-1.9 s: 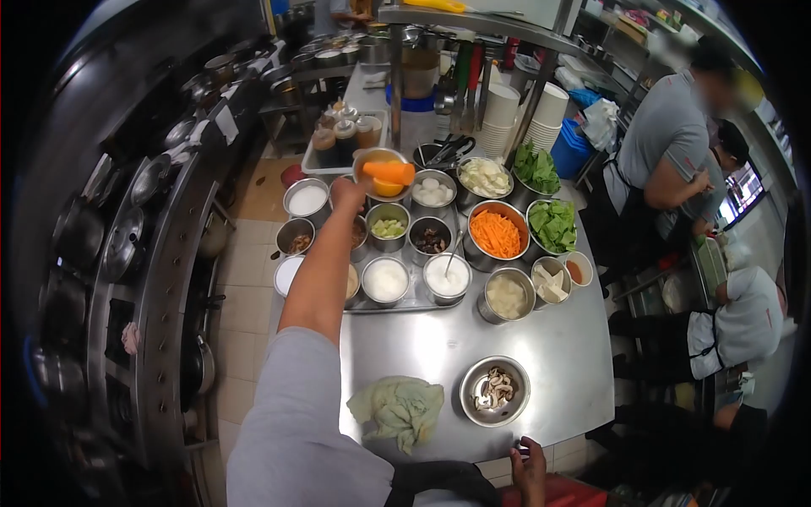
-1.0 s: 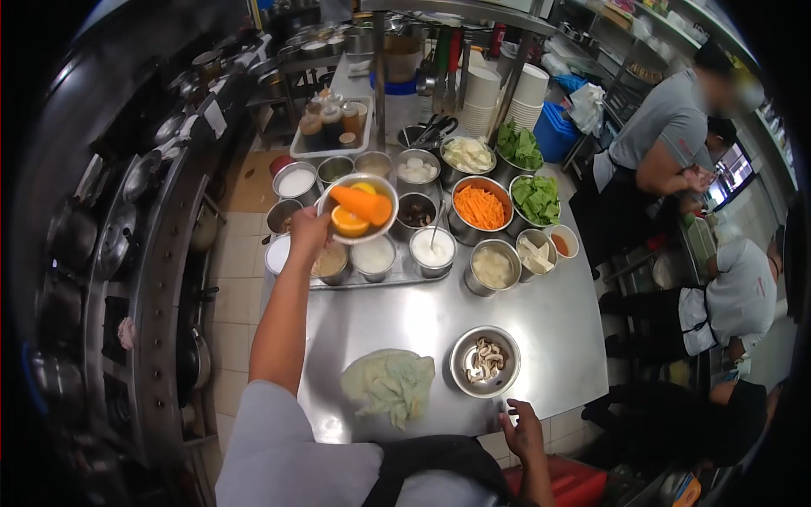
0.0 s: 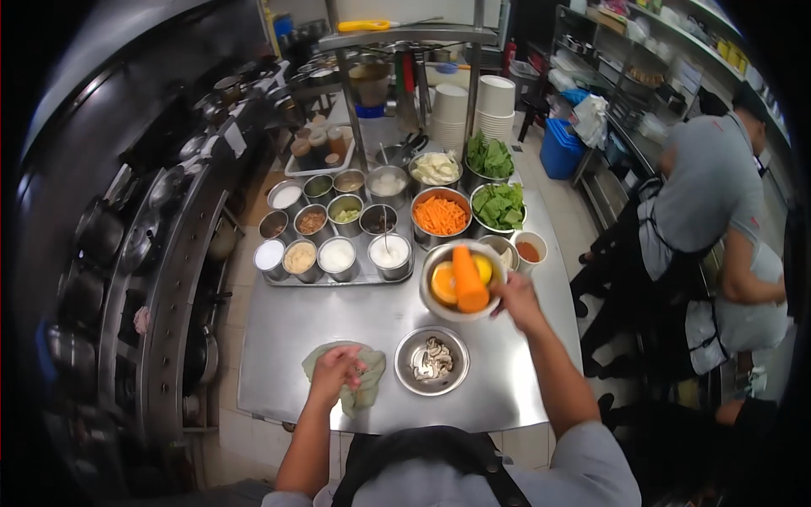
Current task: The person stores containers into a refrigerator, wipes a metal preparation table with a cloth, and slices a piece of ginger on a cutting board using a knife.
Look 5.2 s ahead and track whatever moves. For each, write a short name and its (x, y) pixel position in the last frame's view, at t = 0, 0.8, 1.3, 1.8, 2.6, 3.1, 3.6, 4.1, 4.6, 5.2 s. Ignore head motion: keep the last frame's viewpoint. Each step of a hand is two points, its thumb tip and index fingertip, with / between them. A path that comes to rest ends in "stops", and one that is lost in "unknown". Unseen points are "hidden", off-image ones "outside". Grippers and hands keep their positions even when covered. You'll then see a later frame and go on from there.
steel bowl with carrot and citrus: (463, 280) (468, 175) stops
steel bowl of sliced mushrooms: (431, 360) (431, 360) (431, 360) (432, 360) (304, 206) (383, 209) stops
yellowish green cloth: (360, 375) (360, 375) (360, 375) (360, 375) (360, 375) (360, 375) (360, 375) (360, 375) (360, 375) (393, 374)
left hand: (354, 351)/(358, 348) outside (305, 432)/(303, 430) (404, 361)/(396, 355) (287, 218)/(284, 219) (346, 209)/(343, 212) (327, 219)/(328, 217) (318, 221)/(320, 219) (356, 362)/(360, 323) (388, 375)/(372, 350)
right hand: (491, 280)/(486, 276) (488, 172)/(491, 176) (470, 312)/(476, 298) (459, 381)/(463, 371) (464, 424)/(477, 413) (453, 446)/(466, 437) (449, 433)/(463, 424) (450, 432)/(465, 422) (457, 433)/(471, 426) (552, 441)/(556, 428)

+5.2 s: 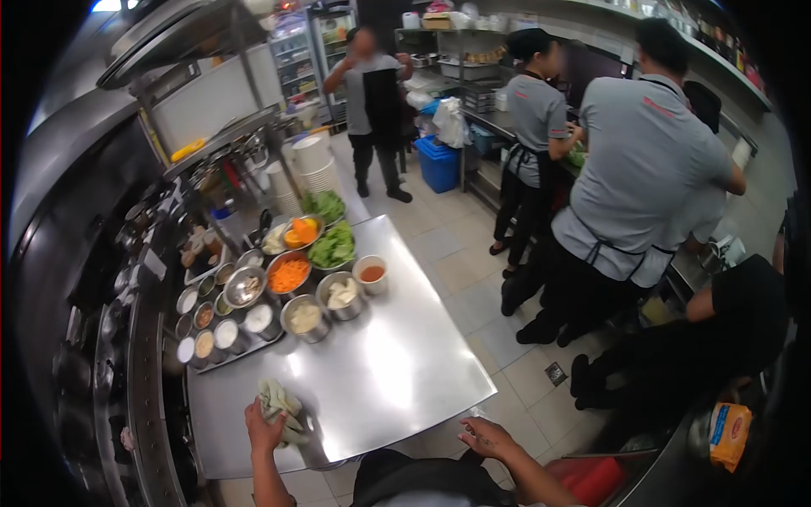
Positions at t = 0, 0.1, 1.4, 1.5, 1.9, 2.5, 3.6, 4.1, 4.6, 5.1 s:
yellowish green cloth: (283, 411) (299, 411) hidden hidden hidden hidden (289, 414) stops
left hand: (278, 412)/(260, 396) (293, 413)/(271, 397) (476, 311)/(470, 307) (475, 321)/(468, 318) (486, 309)/(480, 311) (488, 254)/(482, 254) (431, 231)/(427, 231) (426, 229)/(424, 229) (434, 240)/(429, 241) (419, 225)/(413, 231)
right hand: (460, 433)/(463, 419) (478, 428)/(481, 414) (601, 327)/(600, 320) (610, 316)/(608, 310) (628, 272)/(629, 271) (584, 313)/(587, 319) (533, 275)/(537, 278) (515, 274)/(518, 279) (503, 252)/(508, 255) (458, 184)/(460, 187)

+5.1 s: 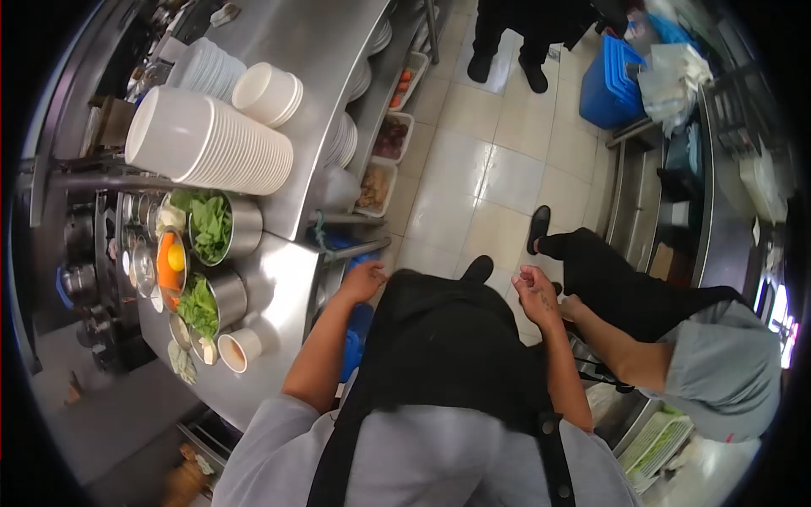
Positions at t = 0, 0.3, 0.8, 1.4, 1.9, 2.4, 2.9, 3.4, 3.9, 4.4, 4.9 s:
knobby ginger root: hidden hidden hidden (374, 187) (399, 172) (407, 225) (358, 468) outside outside outside outside
left hand: (387, 273)/(382, 263) (399, 226)/(395, 227) (391, 198)/(390, 202) (380, 191)/(370, 192) (392, 176)/(400, 182) (372, 245)/(415, 233) (357, 458)/(349, 447) (340, 497)/(340, 489) outside outside outside
right hand: (514, 276)/(522, 267) (536, 210)/(543, 206) (516, 198)/(520, 191) (529, 223)/(531, 219) (517, 214)/(518, 210) (464, 174)/(466, 188) (372, 431)/(364, 417) (344, 492)/(338, 483) (285, 471)/(278, 469) (278, 452)/(270, 440) (230, 473)/(225, 468)

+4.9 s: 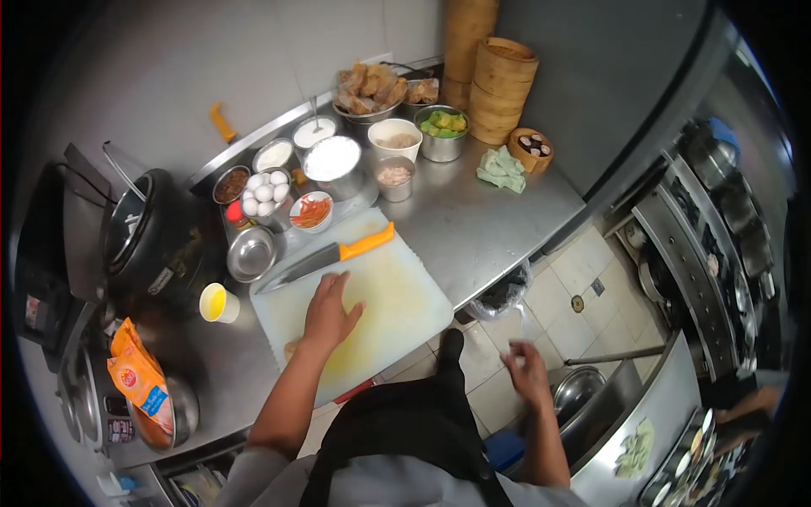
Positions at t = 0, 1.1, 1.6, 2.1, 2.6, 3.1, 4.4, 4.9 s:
knobby ginger root: (293, 347) (293, 347) (293, 347) (293, 347) (317, 341) (339, 333) (351, 277) (351, 277)
small cut piece of ginger: hidden hidden hidden hidden hidden hidden (323, 366) (338, 354)
orange-handled knife: (333, 255) (216, 434) (212, 378) (407, 279) (401, 238) (368, 353) (354, 316) (370, 308)
mint green cloth: (502, 169) (295, 274) (487, 202) (496, 203) stops
left hand: (356, 304)/(344, 271) (206, 455)/(193, 456) (185, 413)/(177, 408) (437, 317)/(439, 287) (298, 361)/(278, 343) (338, 370)/(323, 362) (336, 363)/(312, 356) (341, 357)/(324, 348)
right hand: (502, 353)/(514, 339) (319, 275)/(299, 265) (494, 205)/(483, 200) (405, 271)/(401, 290) (417, 263)/(422, 267) (405, 362)/(414, 355) (383, 323)/(389, 317) (404, 314)/(411, 309)

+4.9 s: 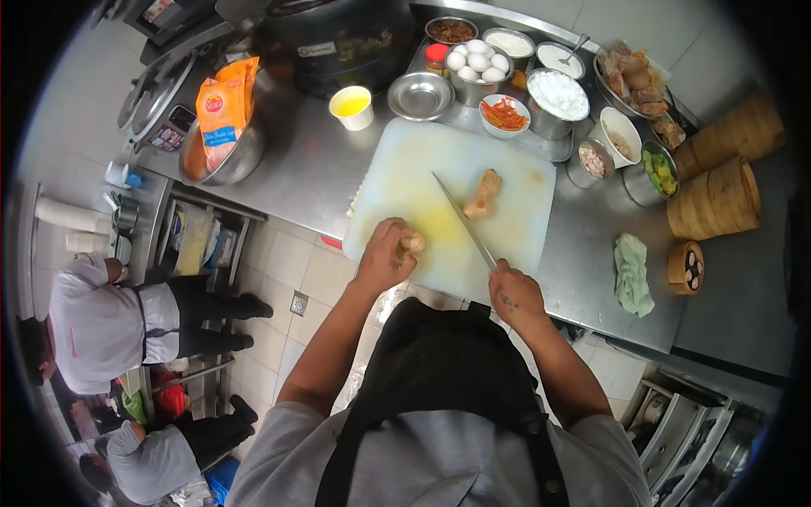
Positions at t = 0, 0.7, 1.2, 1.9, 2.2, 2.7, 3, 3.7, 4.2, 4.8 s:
orange-handled knife: (474, 236) (452, 267) (431, 240) (441, 250) (442, 246) (444, 257) (428, 241) (440, 256) (432, 252) (464, 245)
right hand: (494, 272)/(502, 273) (485, 306)/(493, 307) (458, 277)/(462, 273) (467, 284)/(470, 282) (468, 286)/(474, 286) (479, 304)/(480, 299) (453, 276)/(458, 275) (467, 293)/(475, 296) (455, 293)/(460, 292) (481, 276)/(490, 280)

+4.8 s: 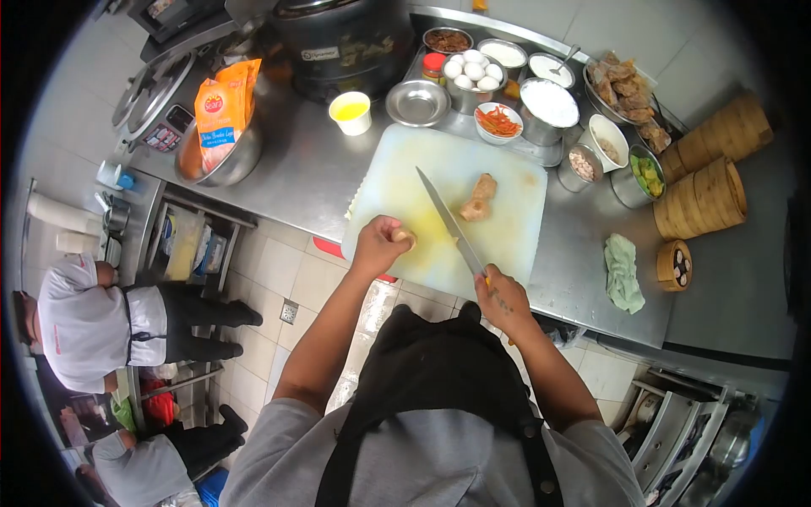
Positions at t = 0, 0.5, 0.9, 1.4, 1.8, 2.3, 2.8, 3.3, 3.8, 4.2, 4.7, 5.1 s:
small cut piece of ginger: (402, 236) (399, 230) (387, 226) (397, 221) (401, 228) (389, 226) (394, 227) (388, 233) (391, 225) (388, 231) (401, 236) (383, 229)
orange-handled knife: (463, 245) (460, 241) (443, 266) (444, 269) (444, 268) (435, 271) (437, 273) (426, 248) (434, 269) (430, 253) (428, 246) (433, 262)
left hand: (411, 235)/(401, 223) (395, 220)/(397, 218) (367, 205)/(391, 209) (372, 208)/(387, 211) (388, 216)/(398, 219) (370, 214)/(382, 213) (370, 215)/(385, 214) (364, 215)/(389, 219) (364, 216)/(381, 209) (365, 218)/(382, 215) (379, 219)/(394, 221) (360, 214)/(378, 212)
right hand: (480, 274)/(488, 278) (481, 293)/(489, 276) (480, 315)/(486, 288) (483, 321)/(488, 295) (478, 317)/(482, 294) (476, 319)/(477, 298) (475, 321)/(478, 300) (459, 291)/(461, 276) (475, 317)/(477, 295) (470, 298)/(469, 280) (463, 291)/(464, 276) (472, 311)/(476, 292)

